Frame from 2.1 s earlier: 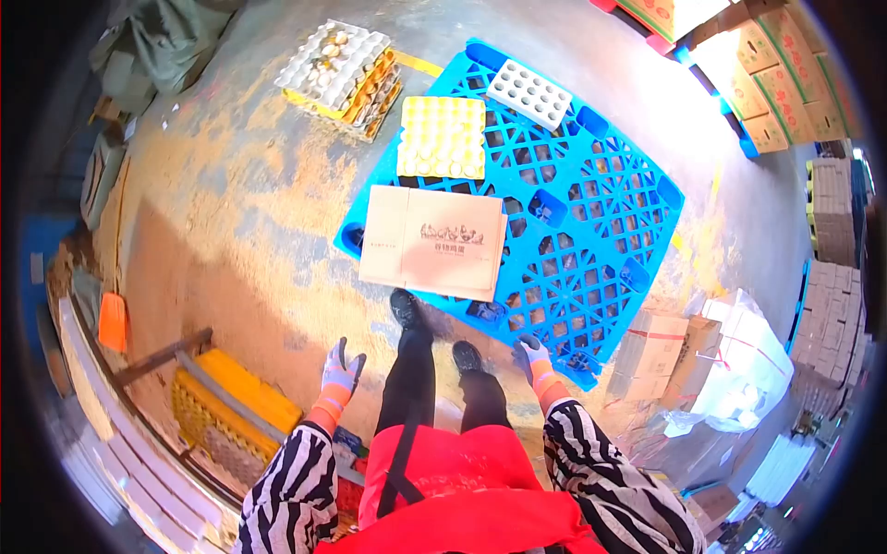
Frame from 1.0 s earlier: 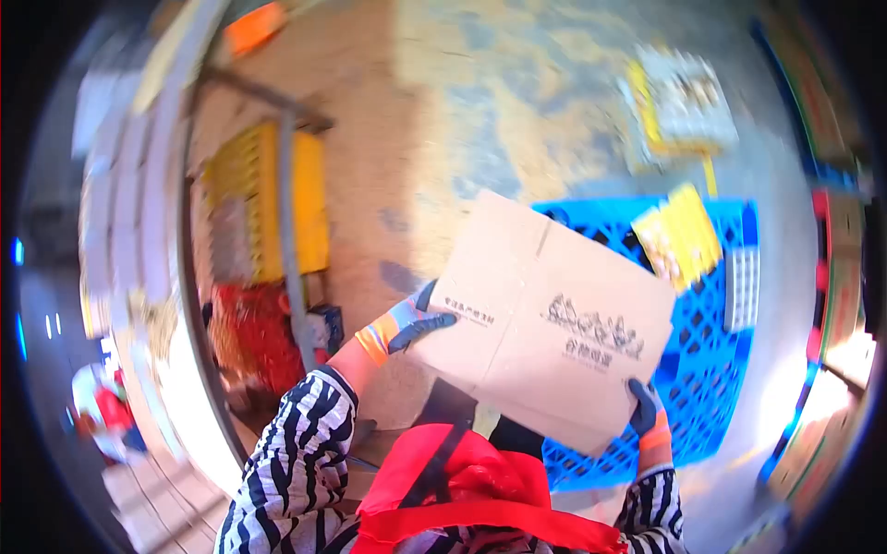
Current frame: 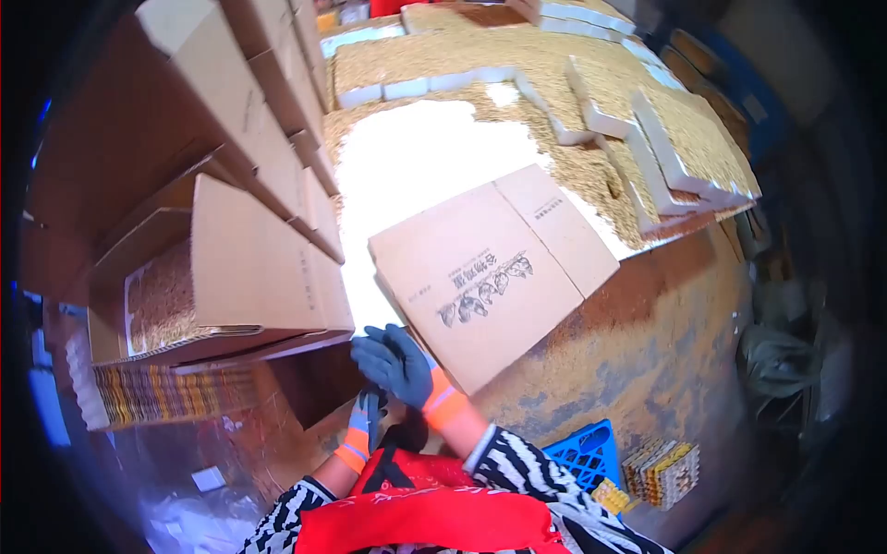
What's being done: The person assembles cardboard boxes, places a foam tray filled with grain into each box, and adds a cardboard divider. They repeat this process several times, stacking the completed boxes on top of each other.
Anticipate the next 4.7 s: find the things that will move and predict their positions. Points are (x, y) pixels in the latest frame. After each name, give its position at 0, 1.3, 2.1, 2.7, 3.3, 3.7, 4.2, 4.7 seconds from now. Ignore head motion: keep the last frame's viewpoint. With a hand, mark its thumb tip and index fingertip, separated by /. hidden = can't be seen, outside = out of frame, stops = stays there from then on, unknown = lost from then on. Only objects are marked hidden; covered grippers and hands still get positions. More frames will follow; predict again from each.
stack of flattened cardboard boxes: (492, 274) (568, 358) (548, 205) (535, 229) (664, 169) stops
printed cardboard box: hidden hidden hidden (518, 232) (604, 207) (648, 175) (649, 138) (636, 193)
left hand: (377, 389)/(378, 377) (518, 399)/(479, 389) (429, 282)/(413, 273) (425, 290)/(406, 289) (558, 160)/(491, 178) (588, 211)/(518, 156) (578, 150)/(552, 137) (623, 184)/(585, 178)
right hand: (399, 337)/(377, 330) (654, 275)/(643, 266) (627, 231)/(624, 209) (617, 226)/(610, 214) (693, 213)/(665, 187) (689, 152)/(662, 132) (677, 123)/(674, 77) (713, 194)/(695, 167)

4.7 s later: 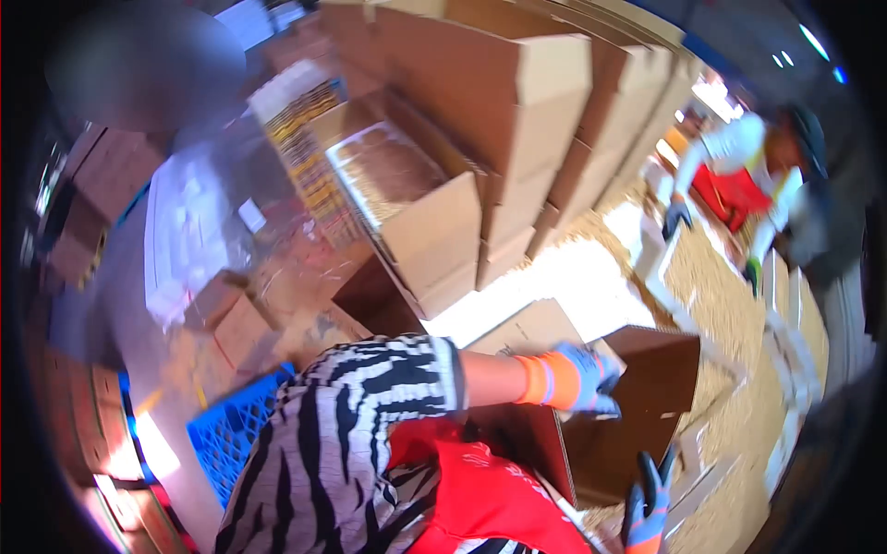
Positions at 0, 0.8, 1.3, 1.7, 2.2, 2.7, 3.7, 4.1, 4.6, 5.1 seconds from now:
printed cardboard box: (610, 415) (609, 387) (625, 384) (576, 397) (568, 381) (578, 380) (547, 359) (535, 360) (569, 399) (588, 377)
foam tray of grain: (716, 409) (716, 409) (716, 409) (716, 409) (716, 409) (720, 406) (644, 411) (623, 411) (599, 387) (582, 381)
left hand: (609, 398)/(604, 376) (598, 327)/(586, 293) (618, 340)/(643, 295) (618, 316)/(601, 284) (531, 263)/(543, 290) (568, 298)/(589, 274) (574, 295)/(581, 277) (576, 295)/(582, 282) (571, 292)/(580, 281) (581, 296)/(591, 280)
right hand: (638, 479)/(652, 454) (632, 444)/(651, 424) (621, 433)/(656, 405) (639, 435)/(620, 426) (591, 472)/(606, 458) (680, 400)/(697, 413) (690, 476)/(692, 458) (697, 451)/(691, 432) (663, 415)/(661, 410) (652, 414)/(668, 394)

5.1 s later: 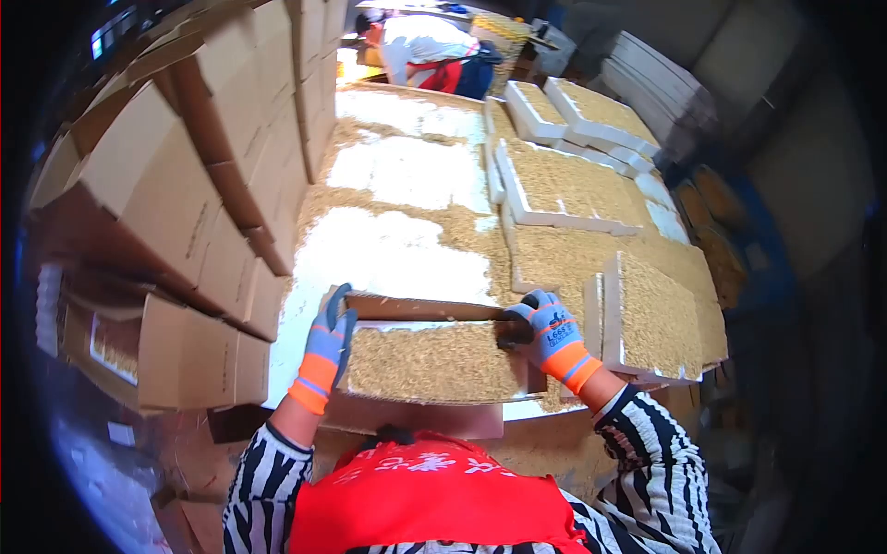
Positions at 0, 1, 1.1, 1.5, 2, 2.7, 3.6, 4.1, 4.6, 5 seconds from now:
printed cardboard box: (430, 357) (435, 347) (437, 346) (432, 354) (410, 402) (451, 347) (453, 342) (424, 357) (416, 358) (431, 354)
foam tray of grain: (430, 363) (436, 341) (436, 341) (436, 341) hidden hidden hidden hidden hidden hidden
foam tray of grain: (635, 316) (623, 307) (622, 303) (623, 309) (458, 349) (441, 361) (432, 361) stops
cardboard divider sheet: hidden hidden hidden hidden (447, 251) (447, 251) (493, 237) (401, 328) (387, 322) (396, 314)
left hand: (348, 313)/(346, 288) (361, 290)/(357, 270) (361, 290)/(357, 269) (354, 294)/(351, 271) (342, 310)/(358, 293) (489, 372)/(502, 355) (369, 324)/(374, 284) (355, 340)/(350, 296) (354, 350)/(351, 302) (359, 342)/(354, 301)
right hand: (516, 338)/(513, 310) (631, 356)/(632, 365) (635, 348)/(636, 360) (656, 364)/(648, 358) (554, 371)/(566, 328) (538, 269)/(537, 271) (515, 224)/(519, 211) (504, 328)/(495, 306) (448, 336)/(428, 318) (441, 332)/(424, 316)

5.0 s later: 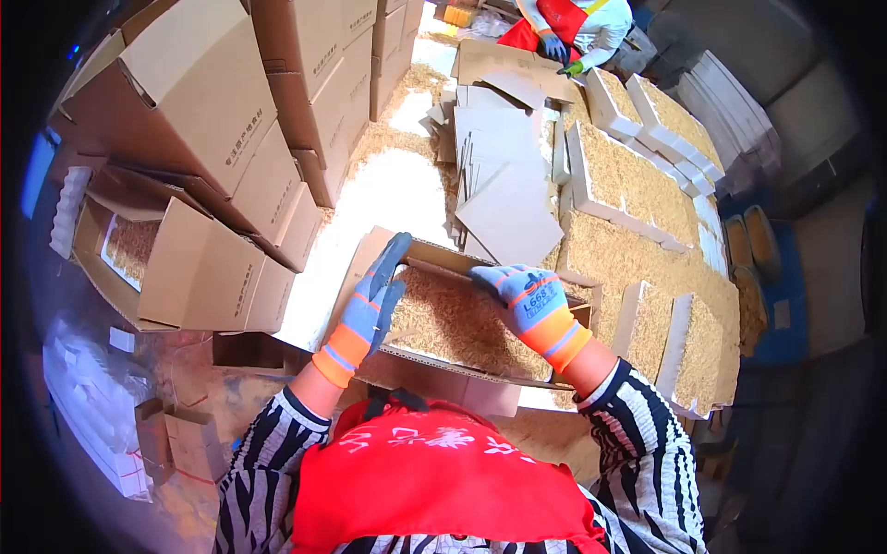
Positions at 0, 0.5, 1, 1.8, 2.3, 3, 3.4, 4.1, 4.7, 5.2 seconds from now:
printed cardboard box: (471, 319) (470, 327) (485, 320) (487, 322) (485, 320) (534, 347) (139, 428) (122, 264) (127, 215) (95, 213)
cardboard divider sheet: (450, 266) (467, 279) (470, 319) (463, 323) (59, 209) stops
left hand: (399, 288)/(404, 241) (405, 271)/(414, 232) (398, 262)/(406, 236) (441, 292)/(412, 256) (451, 290)/(415, 253) (433, 355)/(429, 323) unknown
right hand: (493, 297)/(479, 275) (516, 312)/(500, 287) (499, 359)/(474, 348) (505, 355)/(491, 313) (530, 347)/(568, 318) (598, 377)/(602, 355) (394, 518)/(360, 424) (211, 372)/(200, 327) (142, 265)/(159, 213) (73, 231)/(112, 175)

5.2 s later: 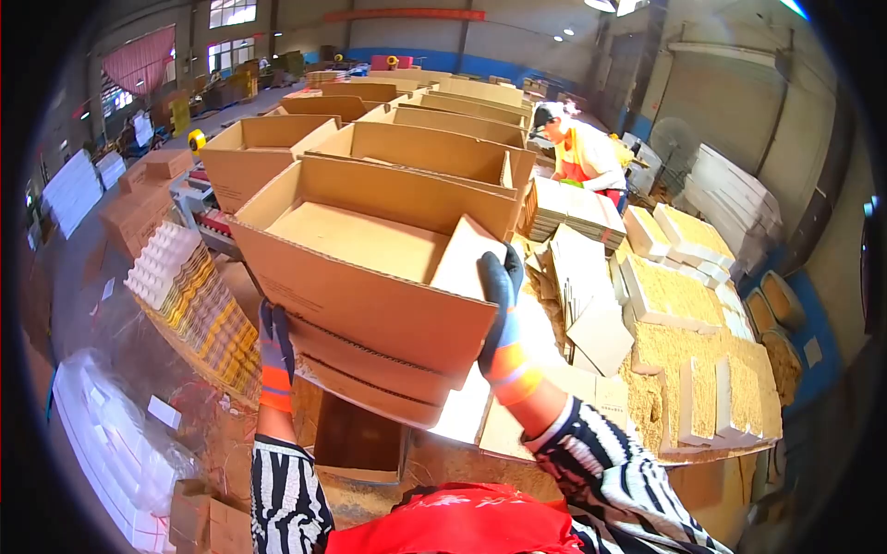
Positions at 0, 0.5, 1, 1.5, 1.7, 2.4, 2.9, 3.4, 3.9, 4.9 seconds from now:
stack of flattened cardboard boxes: (561, 404) (561, 404) (560, 403) (565, 424) stops
printed cardboard box: (374, 263) (382, 285) (382, 285) (382, 285) (382, 285) (435, 271) (387, 273) (409, 274) stops
printed cardboard box: hidden hidden hidden hidden hidden hidden hidden (565, 394) (608, 414) (660, 389)
stacked packed cardboard boxes: (367, 371) (367, 371) (367, 371) (367, 371) (402, 379) (424, 375) (421, 382) (453, 372) stops
left hand: (277, 310)/(271, 295) (272, 349)/(267, 334) (514, 391)/(489, 388) (481, 403)/(423, 420) (477, 399)/(413, 407) (488, 404)/(426, 403) (473, 410)/(413, 416) (511, 389)/(483, 375) (539, 409)/(520, 406) (646, 377)/(615, 363)
right hand: (487, 263)/(499, 245) (542, 334)/(552, 305) (616, 416)/(627, 407) (632, 402)/(638, 374) (635, 382)/(639, 340) (534, 345)/(530, 281) (577, 367)/(575, 325) (615, 414)/(629, 404) (659, 412)/(659, 406) (701, 401)/(684, 383)

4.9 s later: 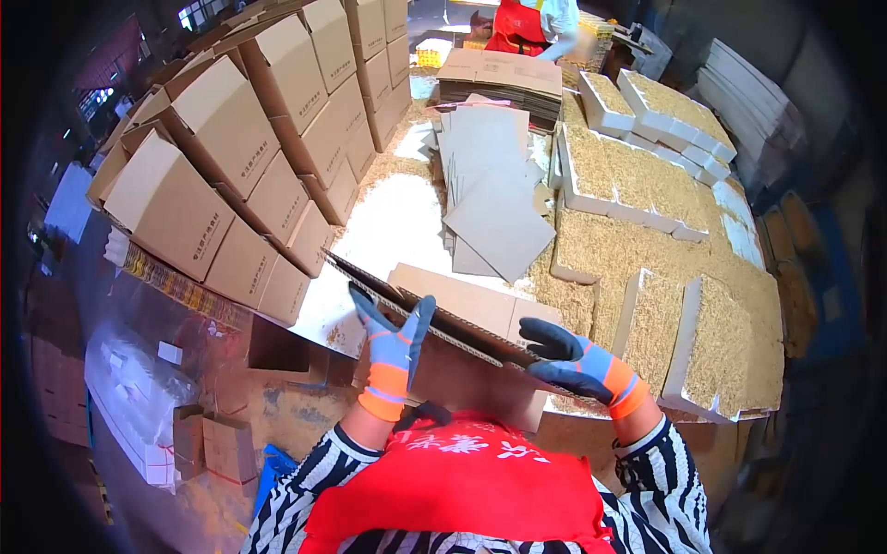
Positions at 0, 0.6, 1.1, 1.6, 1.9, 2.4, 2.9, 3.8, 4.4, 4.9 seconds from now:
printed cardboard box: (443, 330) (434, 362) (431, 382) (448, 381) (446, 392) (499, 334) (443, 327) (464, 297) (418, 332) (441, 338)
foam tray of grain: (647, 332) (647, 332) (647, 332) (647, 332) (647, 332) (647, 332) (647, 332) (642, 303) (500, 294) (466, 293)
left hand: (424, 303)/(364, 275) (375, 303)/(372, 288) (389, 354)/(386, 355) (432, 342)/(386, 287) (435, 343)/(390, 286) (378, 276)/(405, 261) (363, 270)/(369, 234) (375, 265)/(391, 219) (383, 253)/(390, 236) (375, 236)/(380, 223)
right hand: (534, 375)/(526, 328) (567, 351)/(617, 297) (500, 416)/(498, 398) (588, 389)/(597, 361) (521, 444)/(528, 396) (602, 363)/(593, 343) (501, 419)/(505, 392) (640, 338)/(644, 359) (589, 347)/(603, 312) (528, 322)/(556, 301)

